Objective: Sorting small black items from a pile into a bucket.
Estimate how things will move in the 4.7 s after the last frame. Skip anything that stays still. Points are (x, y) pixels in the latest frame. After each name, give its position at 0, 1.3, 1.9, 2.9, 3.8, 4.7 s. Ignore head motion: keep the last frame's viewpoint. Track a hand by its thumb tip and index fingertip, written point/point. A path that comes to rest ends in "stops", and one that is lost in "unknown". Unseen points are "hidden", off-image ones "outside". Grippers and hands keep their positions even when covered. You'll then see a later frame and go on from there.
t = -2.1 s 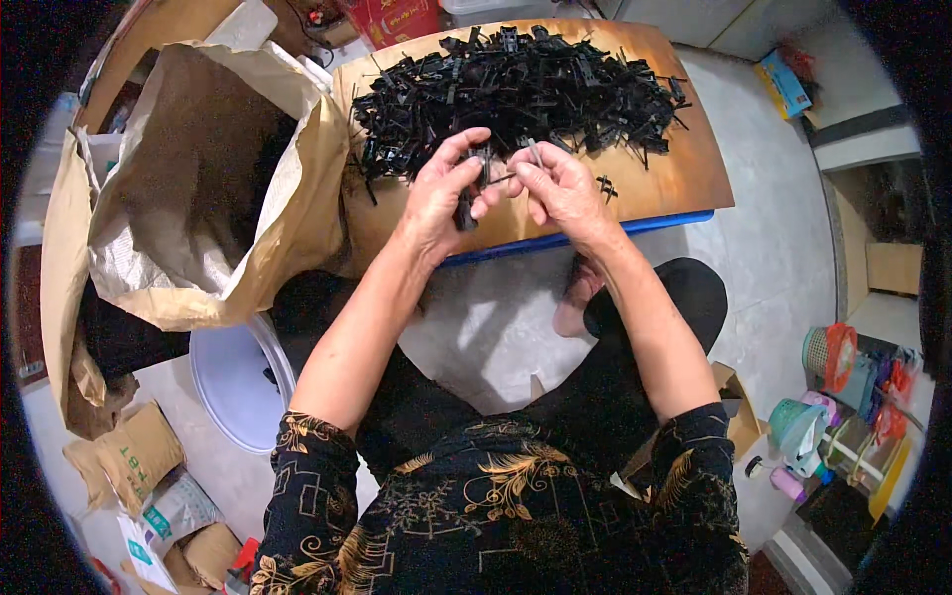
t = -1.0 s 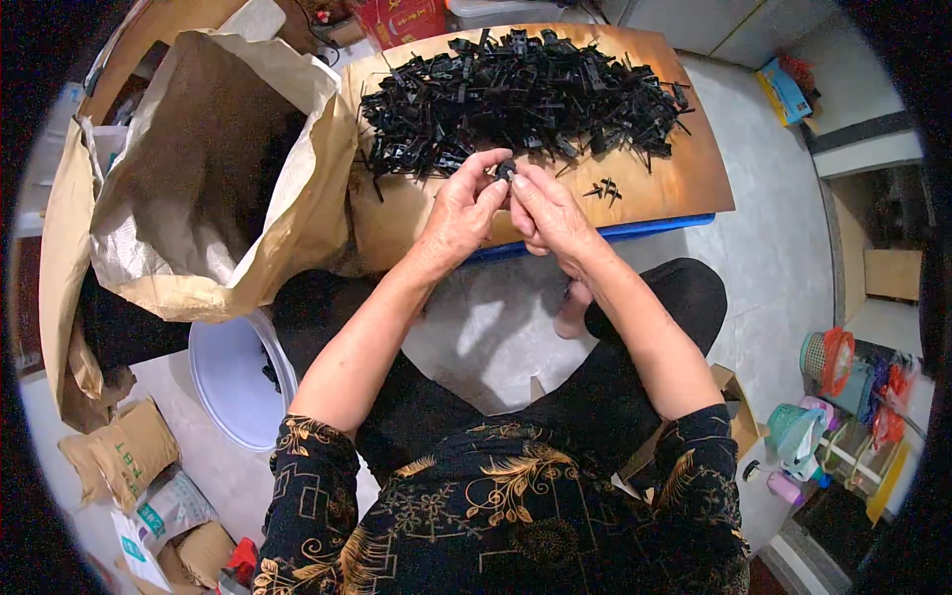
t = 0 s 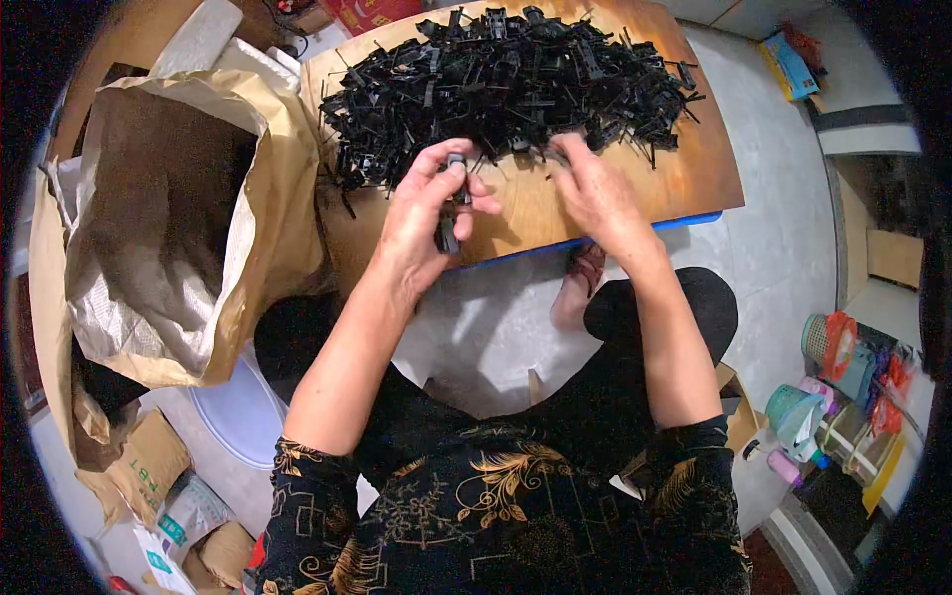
small metal blade: (556, 156) (476, 175) (492, 183) (482, 173) (519, 177) (490, 195)
black plastic clip: hidden (489, 196) (487, 177) (461, 161) (495, 206) (478, 189)
left hand: (468, 167)/(468, 147) (480, 189)/(466, 156) (493, 193)/(492, 160) (470, 174)/(455, 136) (496, 221)/(501, 179) (496, 207)/(490, 187)
right hand: (550, 168)/(549, 145) (490, 207)/(488, 208) (499, 185)/(484, 178) (493, 175)/(486, 164) (502, 199)/(502, 201) (498, 200)/(500, 217)

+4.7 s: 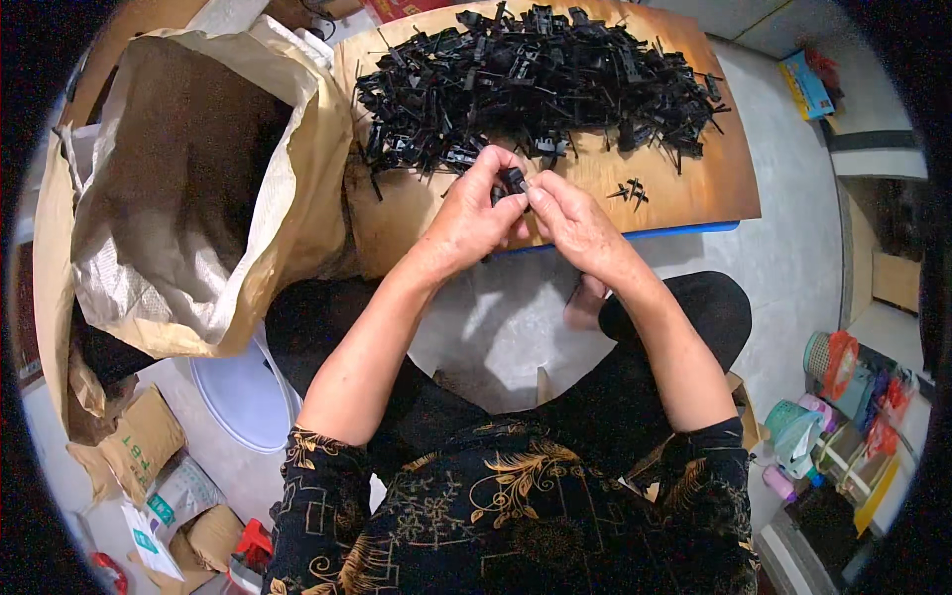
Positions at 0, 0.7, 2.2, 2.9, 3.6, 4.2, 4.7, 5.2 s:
small metal blade: (524, 186) (516, 183) (561, 131) hidden hidden hidden (510, 237) (509, 241)
black plastic clip: (512, 180) (441, 228) hidden hidden hidden hidden hidden hidden
black plastic clip: hidden hidden (541, 162) (560, 195) (533, 214) (508, 231) (499, 236) (491, 217)
left hand: (529, 198)/(523, 179) (459, 249)/(439, 214) (528, 206)/(524, 153) (554, 221)/(558, 172) (561, 255)/(553, 196) (529, 248)/(519, 219) (520, 251)/(506, 227) (518, 231)/(500, 203)
right hand: (532, 191)/(531, 209) (532, 178)/(522, 196) (540, 136)/(549, 137) (567, 168)/(559, 177) (564, 204)/(572, 222) (535, 245)/(532, 257) (516, 245)/(519, 254) (523, 231)/(514, 242)

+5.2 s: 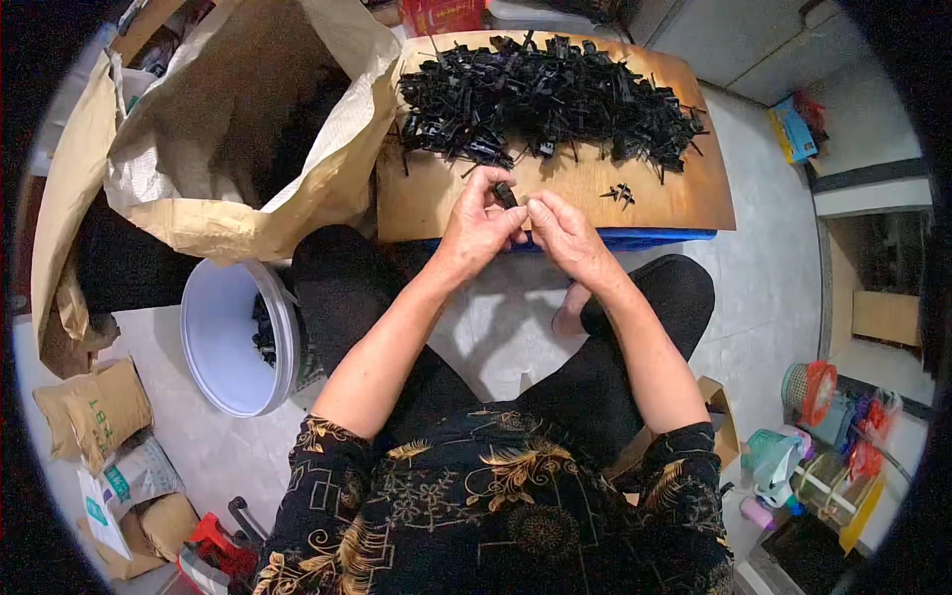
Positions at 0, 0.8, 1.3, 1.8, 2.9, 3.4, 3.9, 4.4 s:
small metal blade: (517, 217) (514, 221) (498, 205) hidden hidden (518, 204) (510, 192) (560, 84)
black plastic clip: (504, 195) (506, 218) (488, 207) (480, 196) (522, 201) (517, 196) (500, 190) (493, 219)
left hand: (525, 210)/(512, 186) (518, 232)/(509, 210) (497, 216)/(491, 194) (491, 202)/(489, 170) (525, 223)/(533, 194) (518, 210)/(520, 186) (503, 200)/(505, 170) (493, 186)/(495, 192)
right hand: (531, 206)/(522, 218) (519, 224)/(523, 239) (504, 212)/(504, 210) (526, 212)/(517, 212) (540, 204)/(522, 207) (525, 204)/(508, 198) (516, 189)/(511, 179) (551, 93)/(564, 84)

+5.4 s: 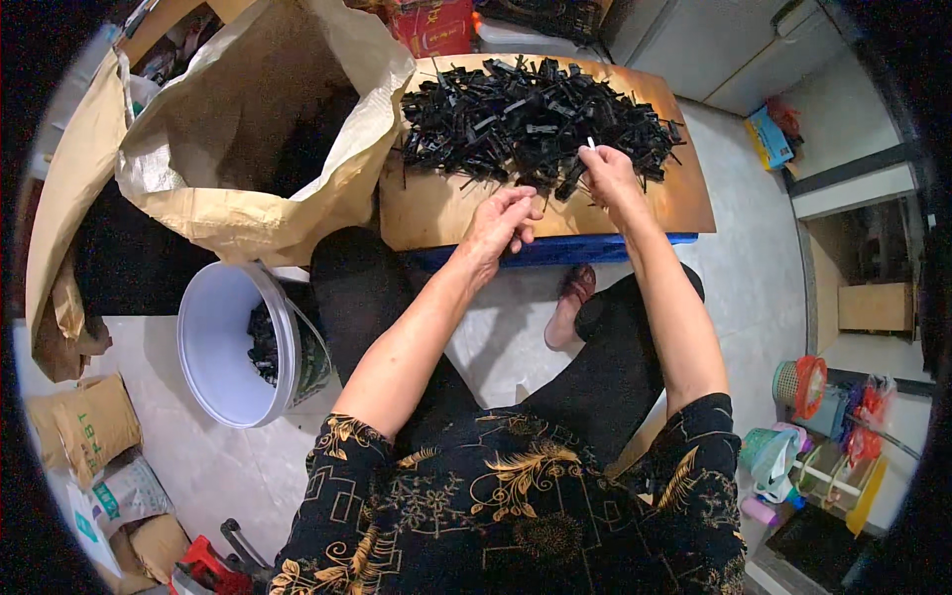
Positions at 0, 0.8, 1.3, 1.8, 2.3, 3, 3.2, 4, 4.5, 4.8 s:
small metal blade: (591, 144) (546, 193) (524, 196) (511, 212) (500, 195) (538, 200) (540, 202) (505, 201) (500, 199) (582, 184)
black plastic clip: (571, 178) (542, 227) (508, 202) (502, 210) (489, 195) (515, 226) (519, 219) (503, 198) (493, 202) hidden
left hand: (528, 199)/(531, 194) (545, 233)/(541, 202) (520, 216)/(511, 188) (519, 221)/(505, 200) (504, 203)/(487, 180) (516, 220)/(528, 202) (526, 228)/(532, 205) (503, 210)/(507, 187) (494, 211)/(500, 188) (327, 306)/(335, 267)
right hand: (581, 147)/(585, 168) (548, 201)/(536, 211) (531, 199)/(526, 211) (518, 215)/(515, 226) (508, 198)/(502, 197) (525, 212)/(514, 210) (523, 214)/(515, 213) (512, 203)/(498, 203) (506, 200)/(494, 203) (574, 191)/(584, 177)

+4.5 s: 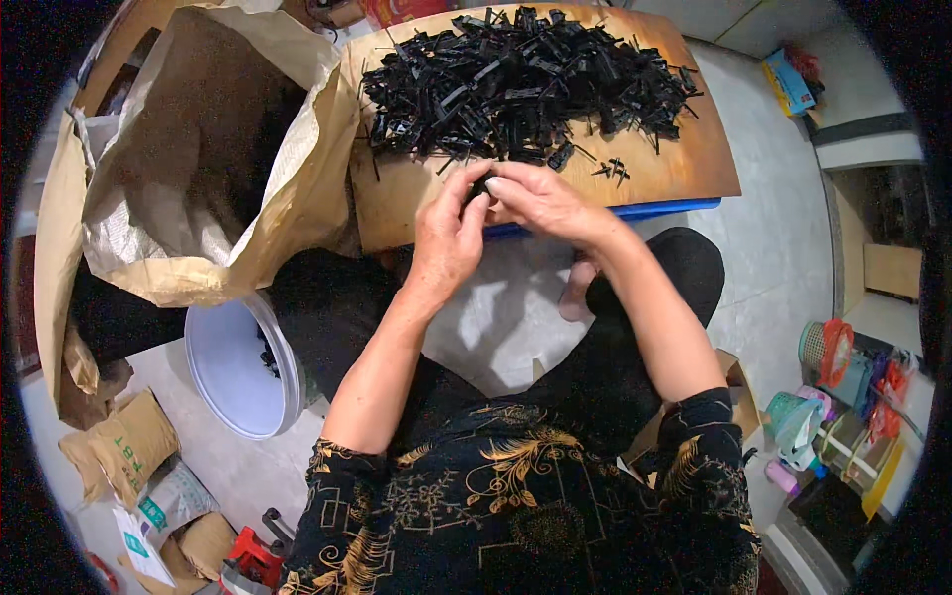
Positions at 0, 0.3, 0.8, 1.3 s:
small metal blade: (488, 181) (587, 150) (588, 148) (574, 176)
left hand: (481, 198)/(486, 169) (308, 331)/(307, 294) (284, 314)/(267, 291) (542, 200)/(546, 125)
right hand: (495, 182)/(483, 185) (578, 159)/(589, 141) (584, 158)/(593, 154) (572, 176)/(589, 197)

